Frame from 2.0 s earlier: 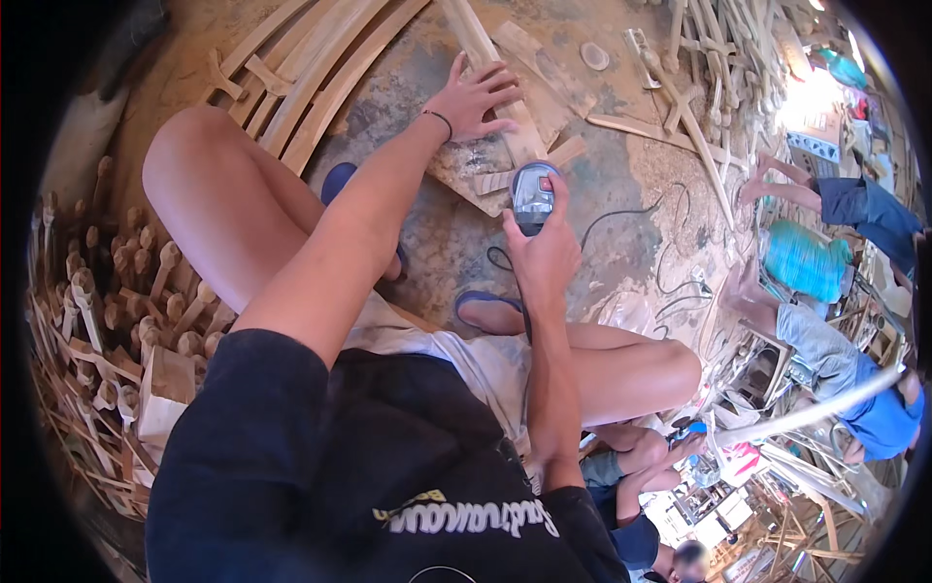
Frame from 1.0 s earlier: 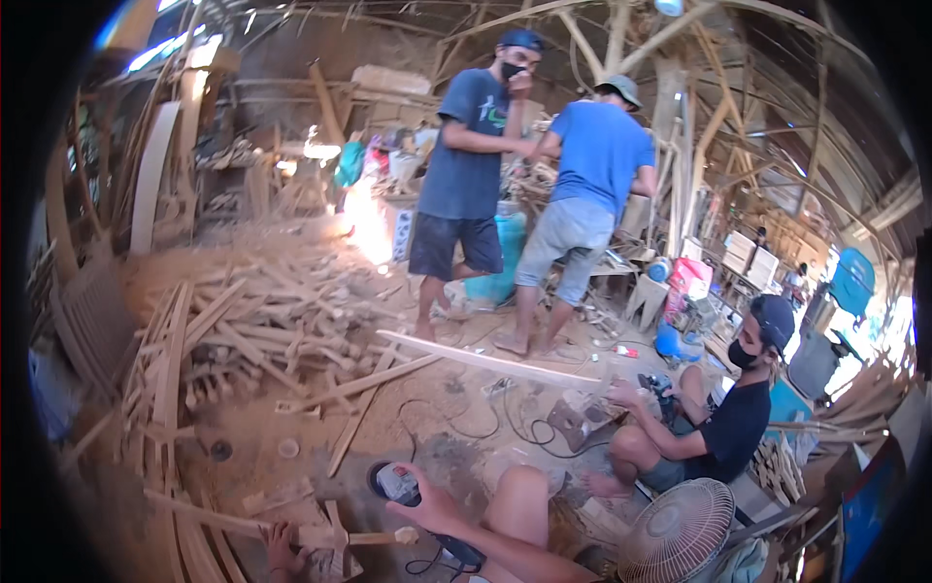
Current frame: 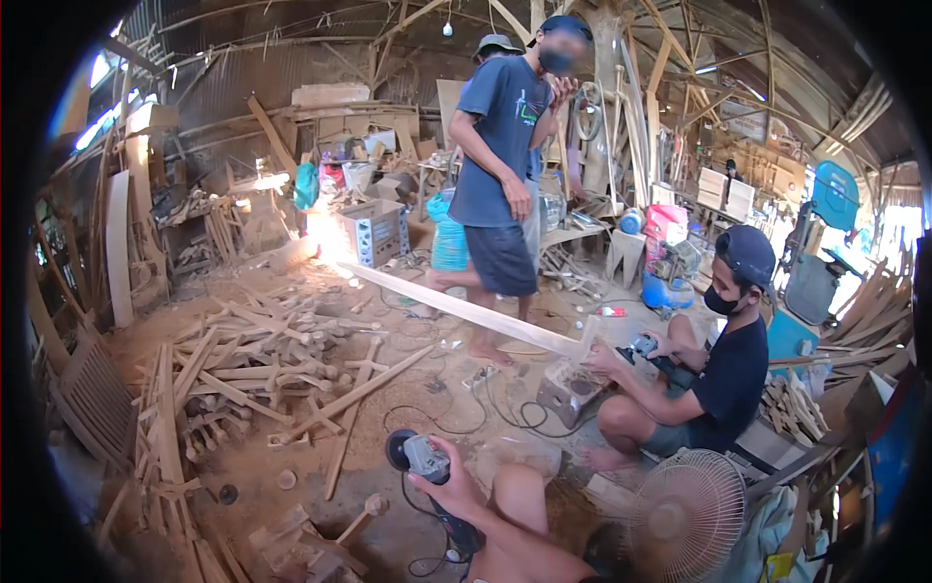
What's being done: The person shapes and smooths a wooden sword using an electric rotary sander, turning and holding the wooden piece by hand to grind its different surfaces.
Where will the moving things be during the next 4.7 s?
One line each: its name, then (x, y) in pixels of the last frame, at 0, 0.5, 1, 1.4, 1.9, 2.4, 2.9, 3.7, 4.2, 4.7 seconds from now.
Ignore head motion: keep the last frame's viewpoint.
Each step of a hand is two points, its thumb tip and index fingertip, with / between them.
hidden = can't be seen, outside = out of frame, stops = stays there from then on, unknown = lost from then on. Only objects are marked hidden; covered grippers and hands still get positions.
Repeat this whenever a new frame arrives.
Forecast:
electric rotary sander: (434, 472) (438, 467) (432, 477) (382, 525) (366, 574) (365, 578) (362, 578) (357, 576) (378, 546) (372, 554)
wooden sword: (309, 573) (309, 573) (289, 543) (277, 567) (272, 566) (278, 568) (277, 562) (283, 555) stops
left hand: (311, 578)/(311, 565) (306, 562)/(308, 553) (309, 556)/(305, 542) (314, 558)/(299, 543) (317, 557)/(298, 544) (318, 557)/(302, 543) (319, 552)/(303, 537) (316, 561)/(294, 546) (319, 561)/(299, 548) (316, 555)/(294, 539)
right hand: (411, 473)/(434, 436) (416, 466)/(438, 431) (416, 482)/(440, 444) (370, 533)/(364, 497) outside/(340, 556) outside/(338, 562) outside/(343, 559) outside/(342, 558) (368, 556)/(364, 517) (366, 566)/(352, 532)

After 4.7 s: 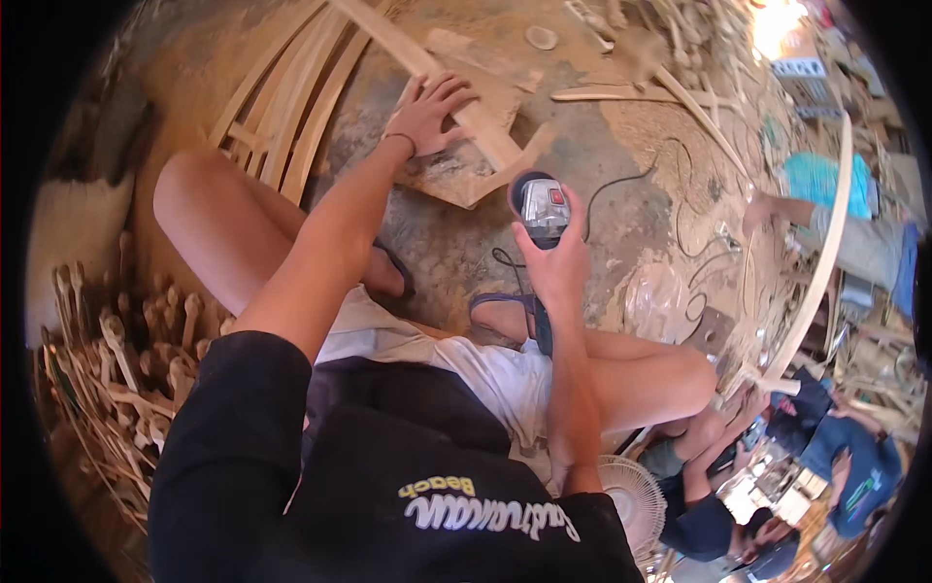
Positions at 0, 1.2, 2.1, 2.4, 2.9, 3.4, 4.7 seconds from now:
electric rotary sander: (543, 226) (569, 227) (597, 251) (594, 252) (608, 259) (609, 253) (604, 260)
wooden sword: (449, 92) hidden (493, 148) (493, 148) (493, 148) (493, 148) (457, 95)
right hand: (517, 223)/(564, 185) (545, 236)/(615, 224) (570, 254)/(632, 252) (570, 255)/(631, 253) (582, 256)/(645, 259) (588, 248)/(651, 254) (581, 245)/(640, 238)

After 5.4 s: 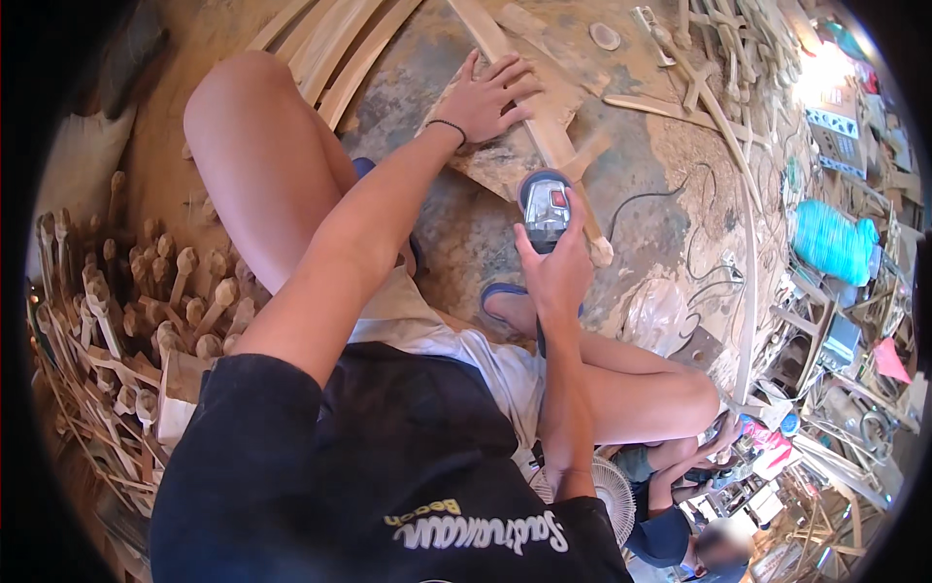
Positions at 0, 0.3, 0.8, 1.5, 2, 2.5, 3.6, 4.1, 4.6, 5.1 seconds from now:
electric rotary sander: (546, 224) (544, 221) (543, 217) (552, 217) (551, 215) (549, 213) (558, 213) (558, 213) (554, 211) (576, 213)
right hand: (523, 226)/(575, 190) (521, 222)/(572, 184) (520, 220)/(570, 183) (529, 217)/(581, 180) (528, 215)/(579, 178) (526, 216)/(576, 177) (535, 214)/(587, 179) (535, 214)/(587, 178) (534, 212)/(584, 176) (552, 215)/(605, 186)

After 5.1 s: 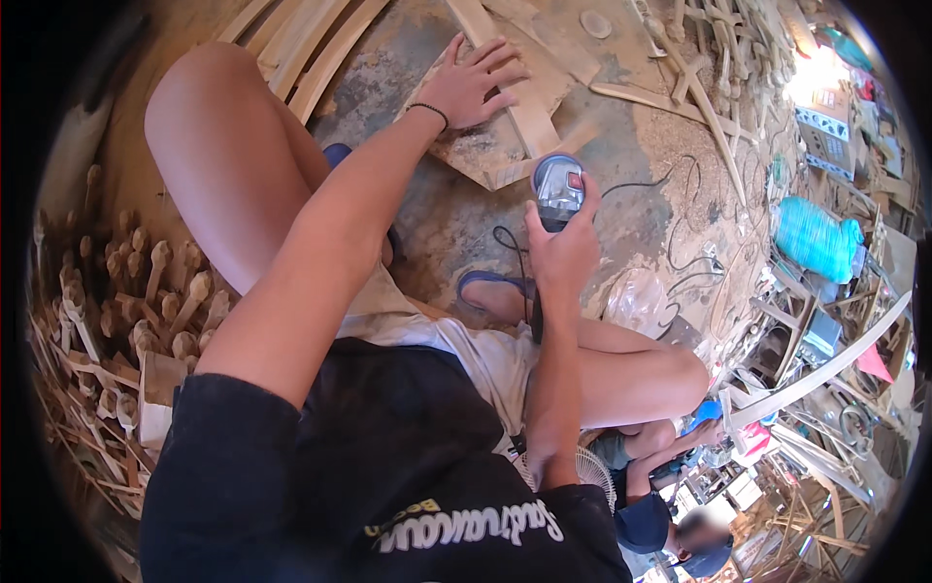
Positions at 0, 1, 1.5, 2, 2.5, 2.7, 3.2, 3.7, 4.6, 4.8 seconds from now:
electric rotary sander: (558, 204) (543, 200) (546, 200) (539, 209) (521, 215) (556, 219) (668, 306) (677, 300) (479, 166) (456, 157)
wooden sword: (505, 71) (500, 64) (496, 65) (501, 65) (501, 66) (496, 64) (499, 69) (524, 107) (481, 144) (483, 143)
left hand: (513, 94)/(526, 68) (511, 95)/(526, 69) (510, 95)/(524, 69) (510, 95)/(524, 70) (510, 95)/(526, 68) (511, 94)/(521, 62) (479, 169)/(493, 149) (376, 114)/(409, 105) (374, 173)/(339, 140) (376, 175)/(342, 136)
right hand: (533, 206)/(589, 177) (522, 200)/(577, 167) (524, 203)/(577, 170) (517, 212)/(571, 177) (505, 220)/(554, 180) (536, 219)/(590, 190) (668, 279)/(703, 294) (682, 282)/(707, 294) (460, 171)/(517, 125) (432, 165)/(487, 113)

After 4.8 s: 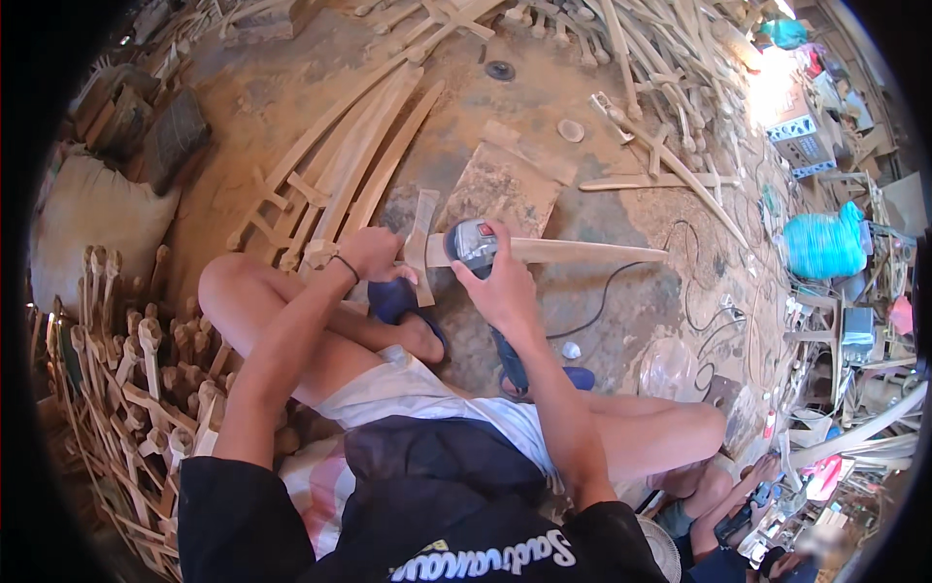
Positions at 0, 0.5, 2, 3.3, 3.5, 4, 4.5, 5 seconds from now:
electric rotary sander: (476, 255) (461, 253) (438, 242) (621, 284) (541, 269) (575, 278) (603, 280) (603, 284)
wooden sword: (498, 249) (499, 251) (455, 249) (448, 248) (444, 249) (438, 251) (430, 248) (427, 248)
left hand: (419, 282)/(389, 253) (416, 280)/(389, 250) (355, 271)/(332, 240) (329, 257)/(309, 233) (312, 256)/(308, 245) (303, 259)/(301, 241) (289, 261)/(286, 241) (279, 259)/(278, 241)
right hand: (460, 262)/(492, 219) (446, 260)/(475, 220) (425, 249)/(450, 209) (605, 277)/(634, 260) (526, 279)/(556, 246) (558, 285)/(583, 258) (589, 284)/(617, 263) (591, 285)/(615, 266)

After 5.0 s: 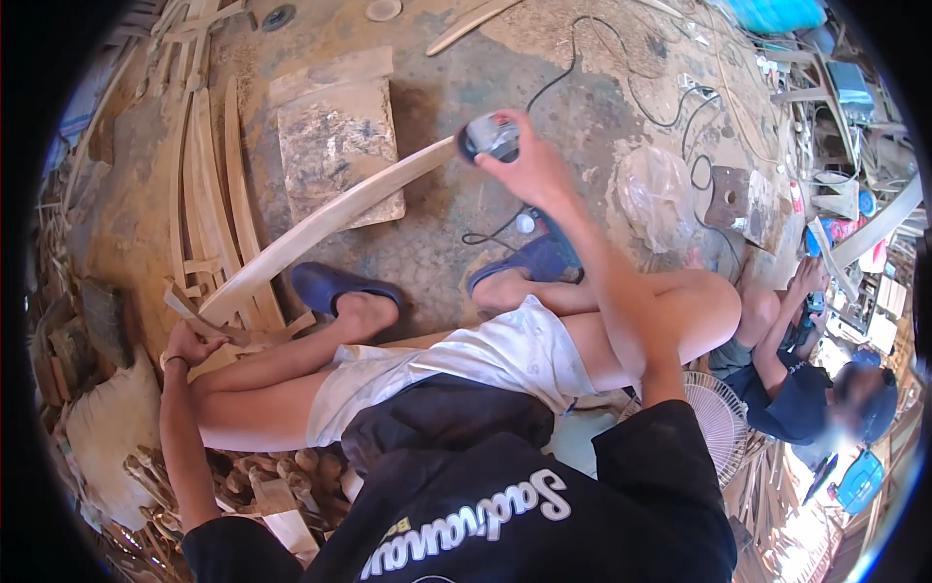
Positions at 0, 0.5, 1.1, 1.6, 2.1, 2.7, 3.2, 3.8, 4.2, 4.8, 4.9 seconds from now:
electric rotary sander: (499, 146) (562, 136) (569, 147) (468, 159) (254, 290) (275, 273) (433, 181) (355, 231) (268, 288) (538, 147) (547, 135)
wooden sword: (329, 219) (333, 215) (329, 217) (322, 209) (322, 207) (331, 204) (335, 201) (317, 213) (329, 201) (356, 198) (338, 196)
left hand: (223, 341)/(214, 326) (227, 334)/(217, 319) (227, 336)/(215, 325) (219, 251)/(221, 268) (219, 252)/(223, 280) (225, 251)/(225, 273) (222, 258)/(220, 272) (212, 253)/(216, 288) (216, 268)/(210, 256) (225, 270)/(225, 245) (208, 269)/(206, 253)
right hand: (483, 158)/(504, 116) (540, 128)/(571, 101) (549, 127)/(572, 118) (453, 165)/(480, 107) (260, 308)/(237, 257) (281, 293)/(263, 238) (423, 199)/(434, 141) (350, 251)/(347, 188) (277, 305)/(256, 251) (518, 156)/(539, 114) (525, 137)/(553, 99)

